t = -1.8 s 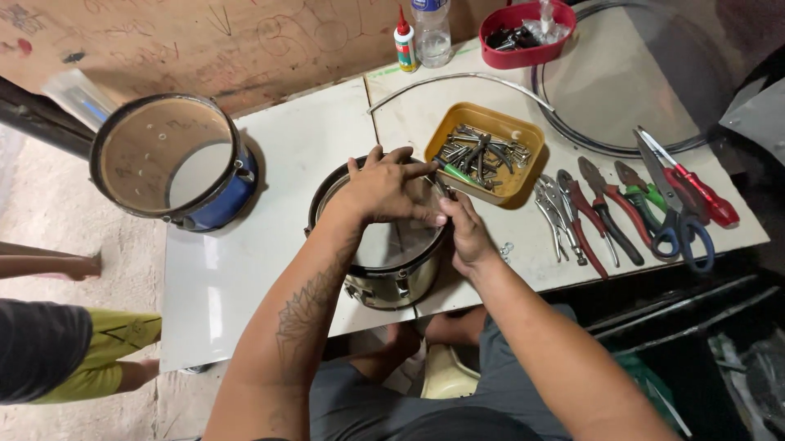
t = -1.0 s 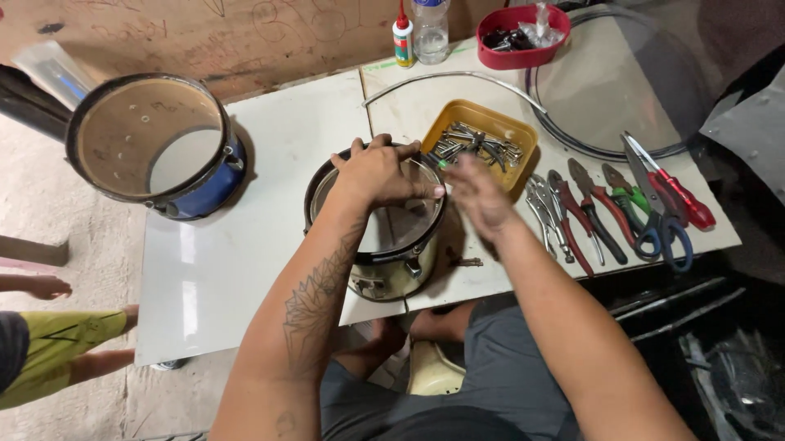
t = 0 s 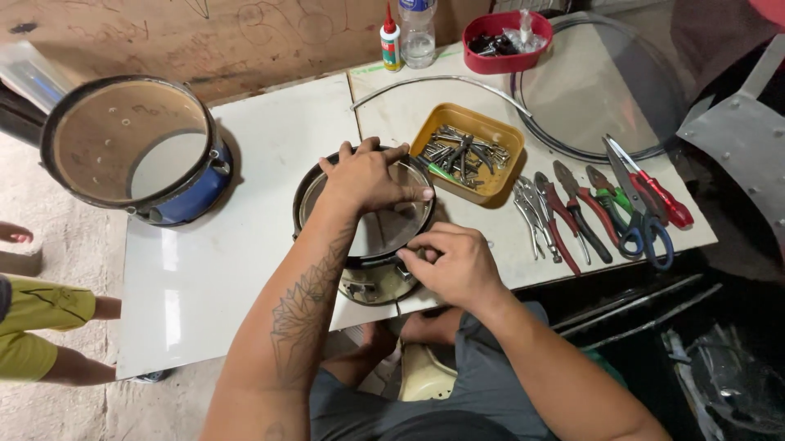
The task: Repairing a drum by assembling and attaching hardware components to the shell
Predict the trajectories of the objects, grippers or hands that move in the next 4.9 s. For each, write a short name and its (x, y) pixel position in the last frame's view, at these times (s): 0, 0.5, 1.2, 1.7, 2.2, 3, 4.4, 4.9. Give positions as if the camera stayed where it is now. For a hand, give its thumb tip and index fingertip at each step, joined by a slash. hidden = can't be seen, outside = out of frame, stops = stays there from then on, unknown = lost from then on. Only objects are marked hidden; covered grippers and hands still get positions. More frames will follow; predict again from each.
metal tension rod: (412, 252) (496, 208) hidden hidden hidden (415, 232) (399, 248) (404, 252)
small silver washer: (485, 248) (485, 248) hidden hidden (410, 253) stops
right hand: (405, 251)/(410, 246) (505, 200)/(504, 198) (492, 252)/(488, 248) (494, 243)/(493, 238) (423, 263)/(415, 255) (415, 227)/(422, 218) (397, 246)/(399, 239) (404, 252)/(409, 246)

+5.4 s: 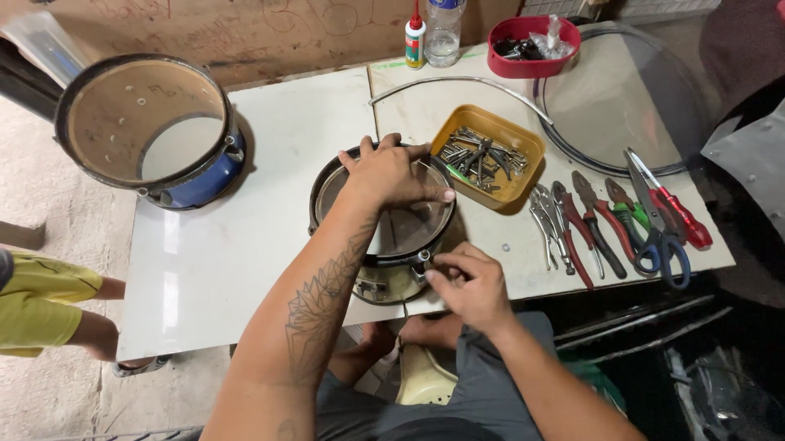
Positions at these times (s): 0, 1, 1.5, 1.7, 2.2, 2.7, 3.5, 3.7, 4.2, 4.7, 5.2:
right hand: (429, 275)/(433, 262) (419, 270)/(428, 268) (428, 270)/(427, 262) (420, 269)/(425, 264) (416, 267)/(427, 267) (417, 267)/(425, 268) (415, 268)/(429, 266) (415, 271)/(425, 271) (410, 271)/(429, 266) (423, 267)/(424, 264) (425, 266)/(426, 266)

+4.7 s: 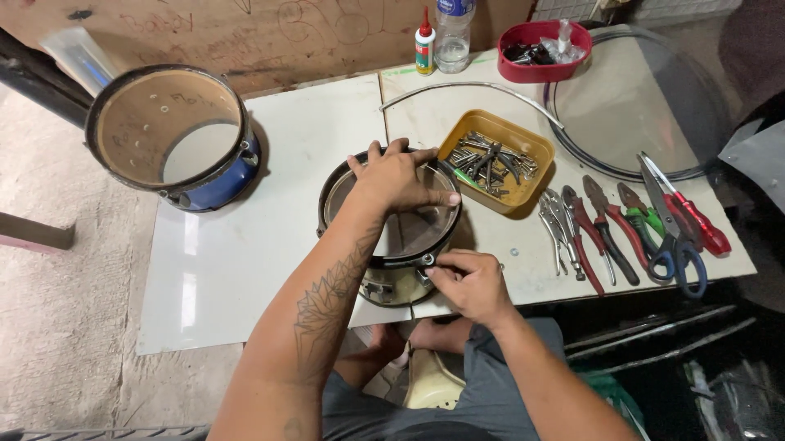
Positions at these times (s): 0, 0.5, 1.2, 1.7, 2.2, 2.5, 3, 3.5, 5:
metal tension rod: (433, 268) hidden hidden hidden hidden hidden (479, 273) hidden (490, 264)
left hand: (465, 203)/(436, 153) (466, 202)/(437, 154) (465, 202)/(433, 155) (467, 198)/(429, 156) (467, 196)/(427, 155) (472, 199)/(426, 158) (469, 201)/(424, 161) (440, 169)/(429, 156) (459, 206)/(428, 157)
right hand: (431, 269)/(432, 267) (433, 269)/(434, 269) (448, 265)/(449, 259) (460, 249)/(468, 222) (439, 286)/(443, 274) (438, 283)/(443, 277) (459, 265)/(455, 257) (458, 181)/(442, 183) (472, 253)/(473, 246)

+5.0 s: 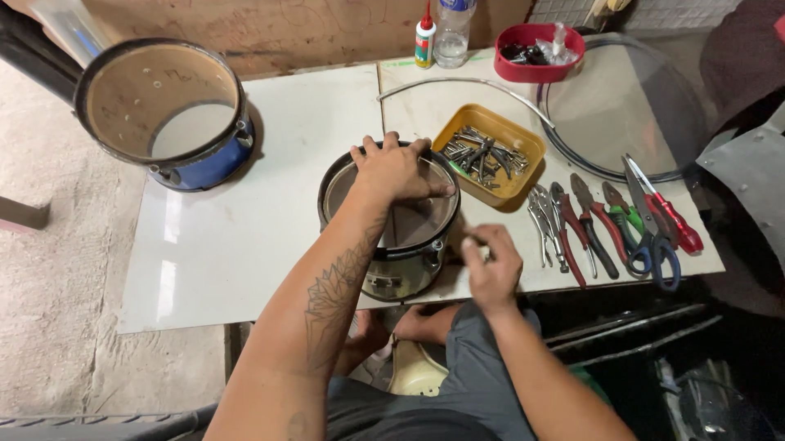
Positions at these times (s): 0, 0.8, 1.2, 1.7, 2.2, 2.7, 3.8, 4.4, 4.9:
metal tension rod: (482, 250) (475, 257) (471, 260) (474, 251) (458, 227) (465, 226) (443, 240) (434, 246) (436, 247)
right hand: (465, 239)/(466, 233) (432, 255)/(444, 251) (439, 245)/(444, 240) (437, 241)/(440, 233) (468, 219)/(474, 213) (480, 222)/(485, 217) (448, 231)/(451, 227) (439, 244)/(439, 243) (441, 244)/(439, 240)

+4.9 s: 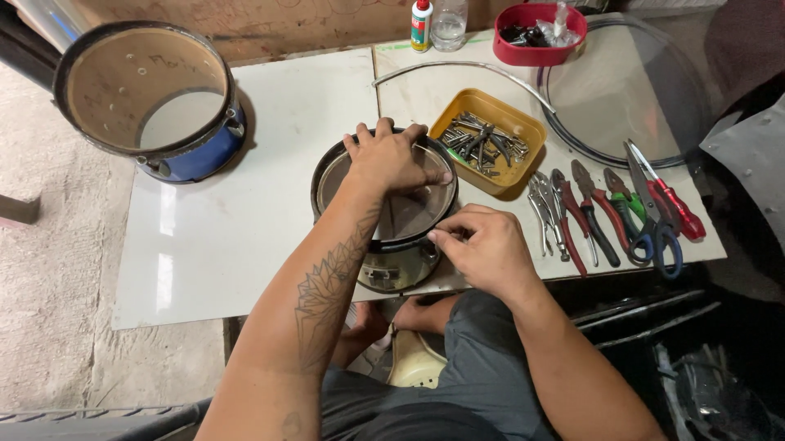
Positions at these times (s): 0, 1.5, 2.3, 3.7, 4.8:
metal tension rod: (433, 238) (436, 249) (455, 240) (497, 217) hidden
right hand: (438, 234)/(436, 230) (432, 249)/(432, 243) (452, 243)/(449, 233) (499, 212)/(506, 205) (471, 235)/(471, 233)

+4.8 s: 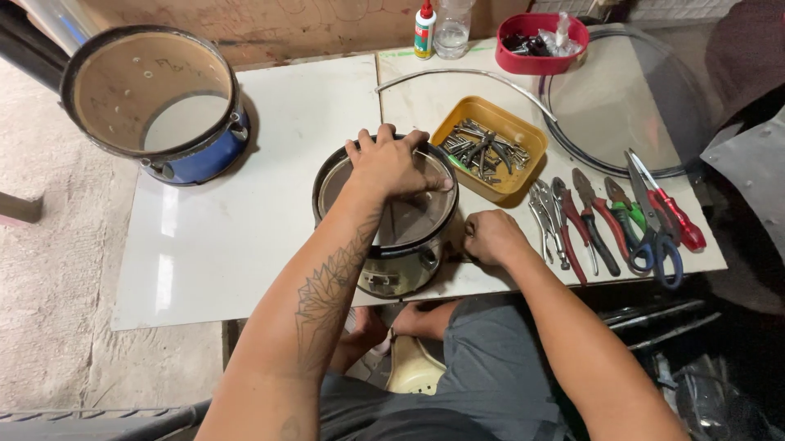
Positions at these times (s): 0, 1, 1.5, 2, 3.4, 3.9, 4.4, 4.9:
metal tension rod: hidden hidden (447, 237) (437, 235) (433, 241) stops
right hand: (472, 242)/(472, 240) (448, 249)/(446, 237) (445, 236)/(449, 227) (434, 236)/(434, 227) (433, 243)/(428, 234) (433, 243)/(428, 234) (436, 242)/(428, 237) (432, 240)/(434, 239)

